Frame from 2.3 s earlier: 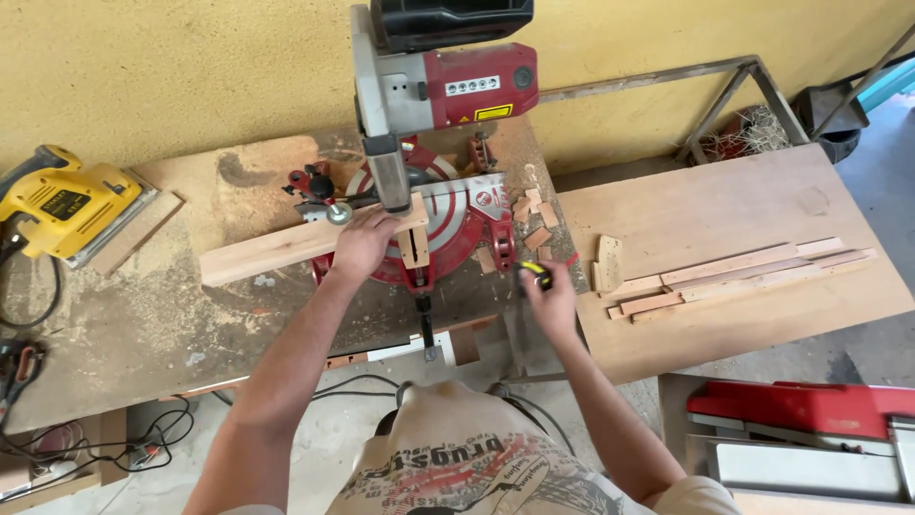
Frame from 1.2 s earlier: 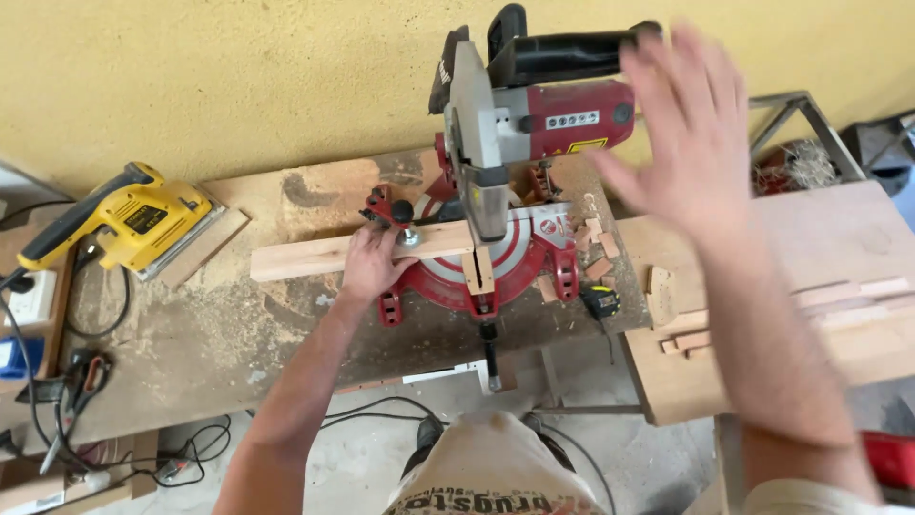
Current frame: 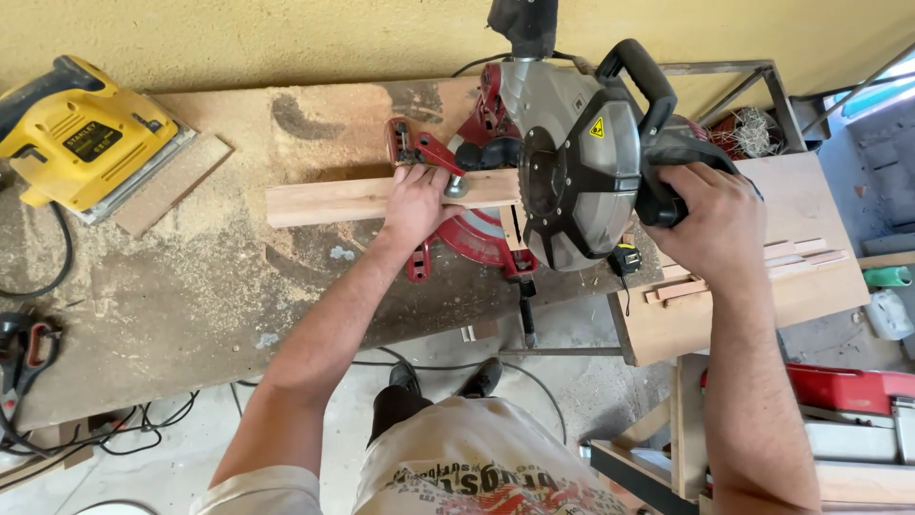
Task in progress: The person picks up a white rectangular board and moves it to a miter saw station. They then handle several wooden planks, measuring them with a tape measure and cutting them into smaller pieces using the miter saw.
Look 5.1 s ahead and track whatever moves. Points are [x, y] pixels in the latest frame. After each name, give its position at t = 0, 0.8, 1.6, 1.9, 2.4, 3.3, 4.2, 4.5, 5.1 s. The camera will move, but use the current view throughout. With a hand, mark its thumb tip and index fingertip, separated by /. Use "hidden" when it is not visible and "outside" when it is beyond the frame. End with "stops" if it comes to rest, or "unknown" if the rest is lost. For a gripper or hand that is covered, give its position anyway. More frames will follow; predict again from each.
left hand: [461, 217]/[443, 180] [462, 214]/[447, 182] [459, 214]/[446, 179] [467, 210]/[445, 179] [485, 211]/[484, 200] [470, 202]/[470, 198] [474, 203]/[476, 188] stops
right hand: [651, 204]/[659, 180] [642, 207]/[647, 184] [636, 211]/[645, 191] [637, 210]/[647, 191] [636, 210]/[645, 189] stops

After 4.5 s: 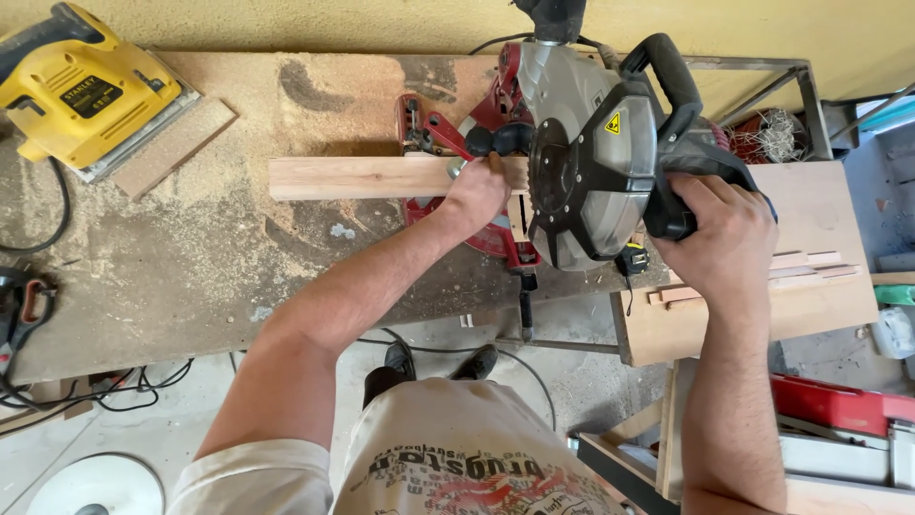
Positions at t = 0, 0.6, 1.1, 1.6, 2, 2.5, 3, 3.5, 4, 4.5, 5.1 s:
pale wooden plank: [397, 177] [398, 177] [397, 177] [397, 176] [399, 177] [406, 178] [409, 178] [400, 177] [417, 176] [411, 177] [406, 176]
red and silver miter saw: [586, 163] [587, 164] [586, 162] [587, 163] [586, 162] [602, 119] [599, 83] stops
left hand: [480, 194]/[492, 176] [482, 190]/[489, 181] [483, 188]/[480, 192] [479, 191]/[475, 186] [479, 190]/[483, 183] [475, 197]/[490, 174] [486, 185]/[488, 175] [496, 176]/[491, 175] [421, 146]/[407, 140] [410, 121]/[415, 139] [426, 116]/[426, 120]
right hand: [654, 213]/[668, 185] [651, 208]/[666, 188] [652, 213]/[667, 187] [653, 208]/[666, 189] [652, 206]/[668, 186] [751, 59]/[769, 31] [679, 148]/[691, 138] [493, 188]/[486, 164] [495, 188]/[482, 154] stops

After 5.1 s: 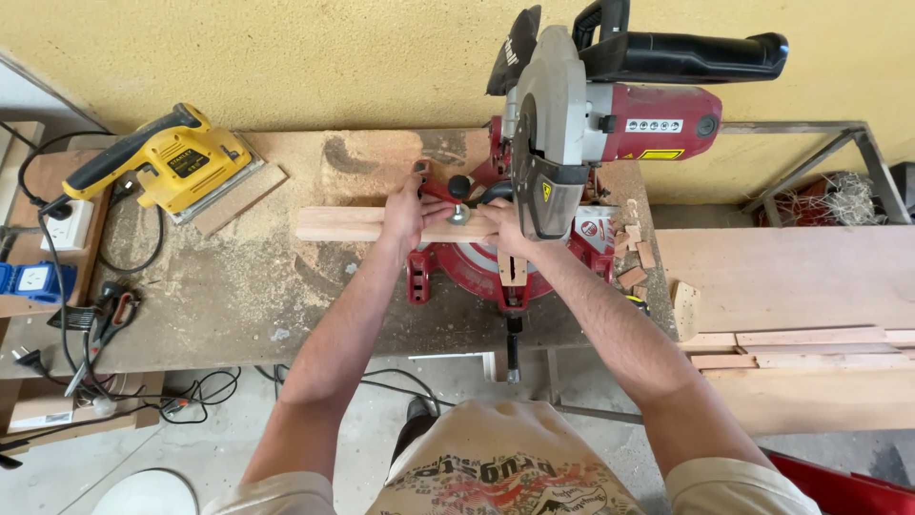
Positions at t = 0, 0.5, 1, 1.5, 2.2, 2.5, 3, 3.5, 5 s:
left hand: [420, 175]/[426, 179] [429, 191]/[428, 180] [426, 201]/[419, 199] [424, 208]/[414, 204] [465, 243]/[454, 220] stops
right hand: [488, 241]/[476, 211] [488, 240]/[476, 208] [489, 241]/[476, 209] [488, 241]/[475, 211] [492, 243]/[479, 211] [472, 243]/[485, 197] [425, 202]/[421, 191] [418, 201]/[427, 209] [457, 196]/[461, 207]

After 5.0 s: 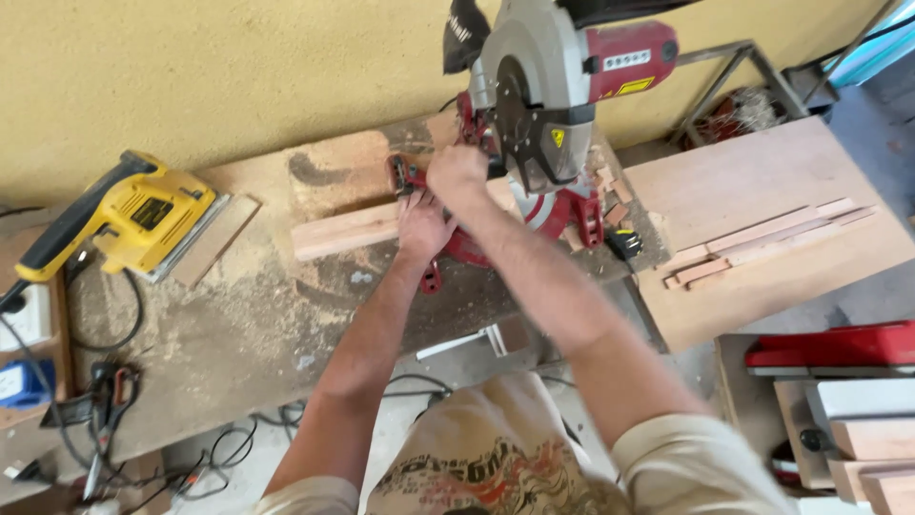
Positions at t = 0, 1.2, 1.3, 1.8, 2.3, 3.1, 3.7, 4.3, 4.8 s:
red and silver miter saw: [546, 107] [546, 107] [546, 107] [539, 100] [546, 121] [540, 154] [538, 159] [535, 171] [541, 157]
right hand: [442, 169]/[447, 180] [439, 165]/[444, 175] [425, 165]/[443, 158] [626, 19]/[657, 8] [609, 103]/[632, 104] [608, 193]/[617, 168] [600, 208]/[608, 183] [592, 234]/[595, 208] [608, 208]/[605, 174]

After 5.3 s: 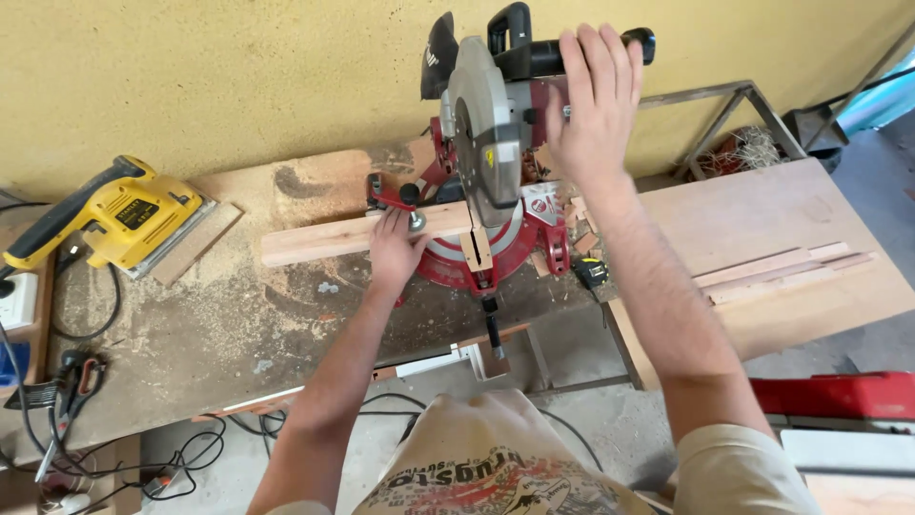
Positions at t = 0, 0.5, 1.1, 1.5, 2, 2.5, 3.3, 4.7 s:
yellow and black tape measure: [589, 272] [589, 272] [589, 268] [550, 308] [487, 306] [512, 237] [511, 225] [588, 288]
small wooden offcut: hidden [493, 217] [561, 246] [601, 264] stops
left hand: [431, 236]/[408, 209] [442, 327]/[429, 308] [505, 316]/[500, 303] [548, 312]/[535, 293] [475, 312]/[468, 294] [269, 269]/[261, 263] [270, 263]/[257, 259] [490, 400]/[471, 406]
right hand: [557, 87]/[568, 47] [486, 223]/[490, 212] [581, 274]/[592, 249] [549, 324]/[546, 283] [479, 320]/[472, 293] [499, 241]/[492, 228] [501, 234]/[494, 226] [632, 382]/[645, 376]

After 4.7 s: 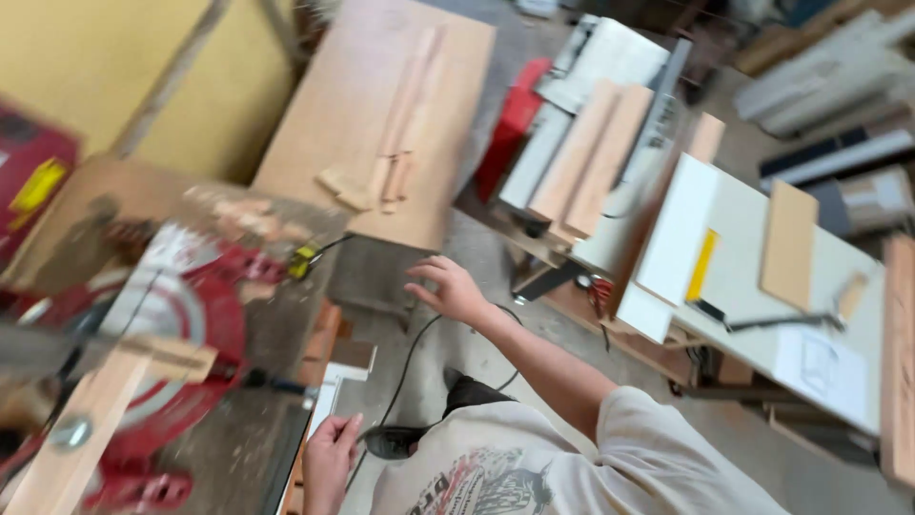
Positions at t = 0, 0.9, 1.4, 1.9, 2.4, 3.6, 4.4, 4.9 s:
wooden plank with dark streaks: [608, 160] [660, 150] [524, 329] [343, 470] outside outside [102, 513] outside
left hand: [358, 418]/[353, 440] [555, 302]/[555, 308] [534, 354]/[516, 318] outside outside outside [165, 454]/[138, 456] [202, 415]/[143, 397]
right hand: [409, 285]/[411, 271] [611, 238]/[592, 223] [510, 385]/[498, 374] [447, 407]/[423, 405] [301, 386]/[261, 343] [209, 376]/[172, 340] [211, 372]/[155, 356] [209, 377]/[157, 361]

